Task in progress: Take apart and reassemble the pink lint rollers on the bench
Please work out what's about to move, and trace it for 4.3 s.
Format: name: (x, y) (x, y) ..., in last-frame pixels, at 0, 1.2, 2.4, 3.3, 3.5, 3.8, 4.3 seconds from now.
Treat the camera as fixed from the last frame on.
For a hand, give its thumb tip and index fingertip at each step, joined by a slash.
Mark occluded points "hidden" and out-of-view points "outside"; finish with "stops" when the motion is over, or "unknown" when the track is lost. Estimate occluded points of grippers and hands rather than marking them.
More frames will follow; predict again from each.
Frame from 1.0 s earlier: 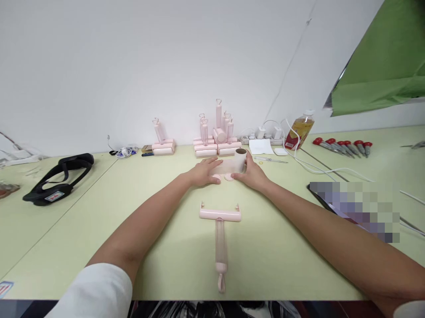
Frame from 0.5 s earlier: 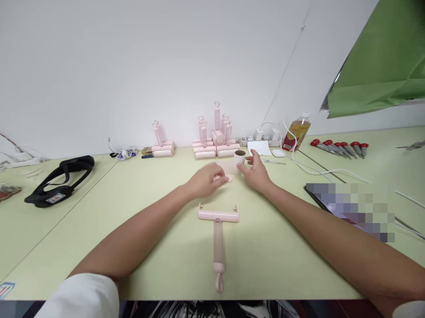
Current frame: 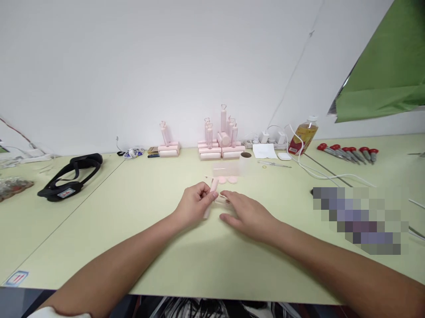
pink roller head frame: (211, 196) (216, 226) (220, 168) (228, 176) stops
clear pink handle tube: (223, 198) hidden (220, 195) (223, 194) (219, 194) (214, 194) (220, 202)
left hand: (217, 193)/(209, 200) (225, 230)/(228, 230) (218, 169)/(217, 170) (217, 172)/(221, 172) (225, 190)/(223, 189) (208, 193)/(207, 193) (225, 209)/(219, 207)
right hand: (224, 215)/(221, 199) (228, 225)/(228, 234) (222, 199)/(220, 199) (223, 198)/(222, 198) (223, 200)/(220, 199) (221, 204)/(224, 203) (219, 201)/(233, 215)

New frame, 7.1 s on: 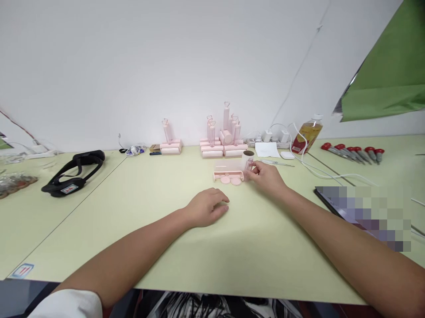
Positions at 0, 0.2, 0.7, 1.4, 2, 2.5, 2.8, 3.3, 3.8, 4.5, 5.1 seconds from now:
pink roller head frame: (171, 150) (171, 150) (171, 150) (171, 150) (171, 150) (171, 150) (171, 150) (172, 153) (208, 173) (219, 196) (194, 211)
clear pink handle tube: (167, 135) (167, 135) (167, 135) (167, 135) (167, 135) (167, 135) (166, 136) (164, 136) (190, 156) hidden hidden
pink heart-loop handle cap: (165, 124) (165, 124) (165, 124) (165, 124) (165, 124) (165, 124) (165, 124) (161, 126) (183, 143) (177, 190) (162, 192)
white lint paper roll: hidden hidden hidden hidden hidden hidden hidden hidden (210, 180) (227, 202) (203, 211)
translucent roller cover: hidden hidden hidden hidden hidden hidden hidden hidden (212, 182) (230, 201) (227, 183)
left hand: (227, 208)/(229, 205) (235, 210)/(238, 202) (248, 200)/(238, 187) (221, 179)/(218, 171) (224, 179)/(220, 170) (194, 149)/(189, 140) (176, 142)/(171, 135) (173, 151)/(171, 146) (204, 183)/(201, 167) (224, 208)/(219, 181) (212, 202)/(201, 198)
right hand: (246, 172)/(248, 171) (246, 172)/(246, 167) (248, 173)/(251, 176) (237, 188)/(237, 191) (233, 192)/(232, 190) (232, 195)/(229, 192) (232, 195)/(229, 193) (232, 194)/(228, 192) (224, 200)/(220, 179) (227, 216)/(214, 198) (226, 197)/(224, 181)

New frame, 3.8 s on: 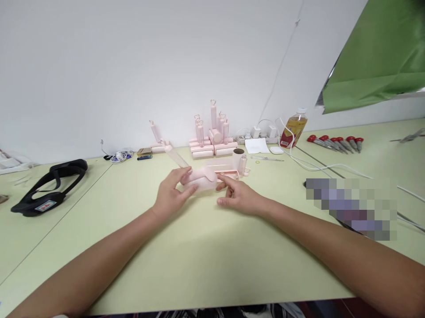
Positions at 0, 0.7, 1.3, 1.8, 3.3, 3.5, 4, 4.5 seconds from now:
pink roller head frame: (197, 177) (210, 200) (186, 218) (185, 222) (205, 204) (212, 205) (214, 218) (209, 216)
clear pink handle tube: (178, 159) hidden hidden hidden (195, 204) (198, 214) (207, 246) (200, 243)
pink heart-loop handle cap: (167, 147) (162, 200) (148, 202) hidden hidden hidden (200, 284) (192, 279)
white lint paper roll: (201, 183) (219, 205) (195, 216) (194, 221) (214, 200) (222, 201) (214, 204) (209, 203)
translucent roller cover: (203, 185) (222, 205) (219, 185) (215, 193) (189, 172) stops
left hand: (196, 185)/(192, 169) (217, 211)/(210, 182) (205, 205)/(194, 202) (210, 202)/(213, 179) (202, 209)/(196, 208) (209, 203)/(202, 198) (206, 205)/(197, 197) (202, 203)/(193, 194)
right hand: (217, 202)/(212, 180) (221, 220)/(207, 201) (219, 199)/(216, 181) (217, 203)/(213, 181) (214, 198)/(211, 181) (214, 204)/(208, 189) (212, 212)/(201, 196) (208, 208)/(197, 194)

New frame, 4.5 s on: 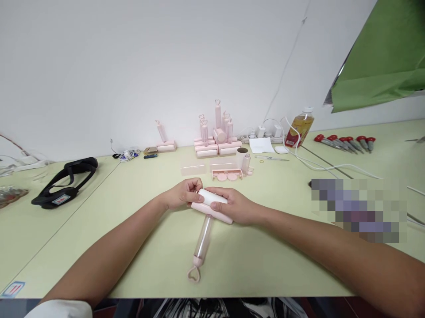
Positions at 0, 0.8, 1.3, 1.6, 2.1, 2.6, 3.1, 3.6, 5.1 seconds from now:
clear pink handle tube: (203, 238) (222, 248) stops
pink heart-loop handle cap: (195, 271) (227, 289) stops
white lint paper roll: (212, 200) (218, 191) (219, 195) (219, 194) (220, 189) (212, 186) (174, 174) (169, 166) (173, 162)
round pink end cap: hidden (204, 189) (203, 195) (200, 193) (200, 194) (187, 181) stops
round pink end cap: hidden hidden hidden hidden hidden (242, 206) (240, 211) (216, 193) hidden
left hand: (205, 200)/(197, 192) (206, 200)/(209, 187) (205, 198)/(209, 192) (201, 196)/(207, 190) (197, 188)/(199, 187) (198, 182)/(196, 187) (164, 164)/(164, 170) (171, 158)/(171, 160) (197, 184)/(198, 188)
right hand: (211, 205)/(201, 192) (219, 201)/(212, 183) (220, 203)/(213, 190) (219, 201)/(213, 189) (222, 190)/(215, 180) (229, 194)/(215, 179) (246, 205)/(243, 212) (219, 194)/(209, 197) (223, 201)/(214, 198)

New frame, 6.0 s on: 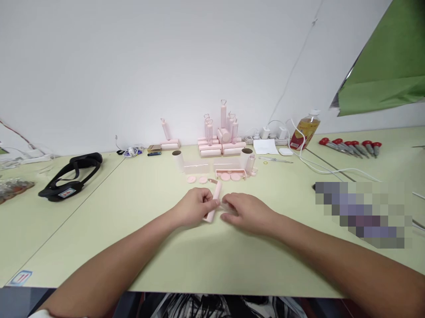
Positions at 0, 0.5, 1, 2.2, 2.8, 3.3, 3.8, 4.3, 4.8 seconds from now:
pink roller head frame: (214, 201) (215, 206) (215, 214) (200, 175) (198, 175) stops
clear pink handle tube: (225, 207) hidden hidden (183, 204) (182, 200) (183, 198) (194, 198) (208, 204) (212, 208)
left hand: (220, 202)/(209, 209) (222, 203)/(229, 203) (218, 214)/(226, 218) (198, 175)/(197, 174) (191, 173)/(193, 173) (190, 174)/(193, 174) (199, 178)/(197, 183) (204, 206)/(199, 204) (215, 215)/(213, 212)
right hand: (224, 211)/(227, 209) (230, 211)/(225, 215) (231, 212)/(229, 219) (185, 208)/(187, 206) (185, 205)/(187, 204) (185, 203)/(185, 198) (194, 204)/(197, 203) (218, 208)/(227, 212) (216, 210)/(228, 219)

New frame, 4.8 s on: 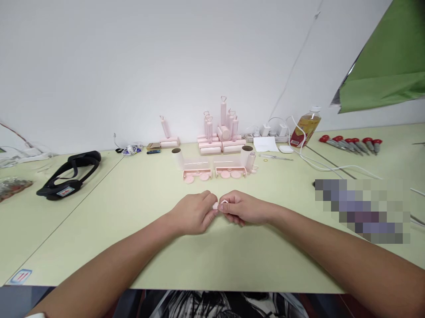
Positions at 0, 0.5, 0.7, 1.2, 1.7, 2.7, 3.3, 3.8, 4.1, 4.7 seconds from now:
clear pink handle tube: (212, 206) (202, 204) (198, 204) (214, 208) (182, 182) (171, 171) (168, 164) (173, 162) stops
pink heart-loop handle cap: (221, 205) (221, 207) (223, 202) (223, 207) (207, 194) (179, 172) stops
left hand: (216, 212)/(213, 209) (216, 212)/(214, 210) (209, 209)/(210, 199) (220, 215)/(226, 201) (188, 187)/(186, 182) (167, 177)/(169, 170) (170, 166)/(167, 154) (177, 161)/(171, 151) (173, 151)/(166, 147) (175, 129)/(167, 120)
right hand: (216, 208)/(229, 217) (216, 208)/(226, 216) (218, 206)/(234, 208) (215, 212)/(213, 216) (216, 210)/(215, 211) stops

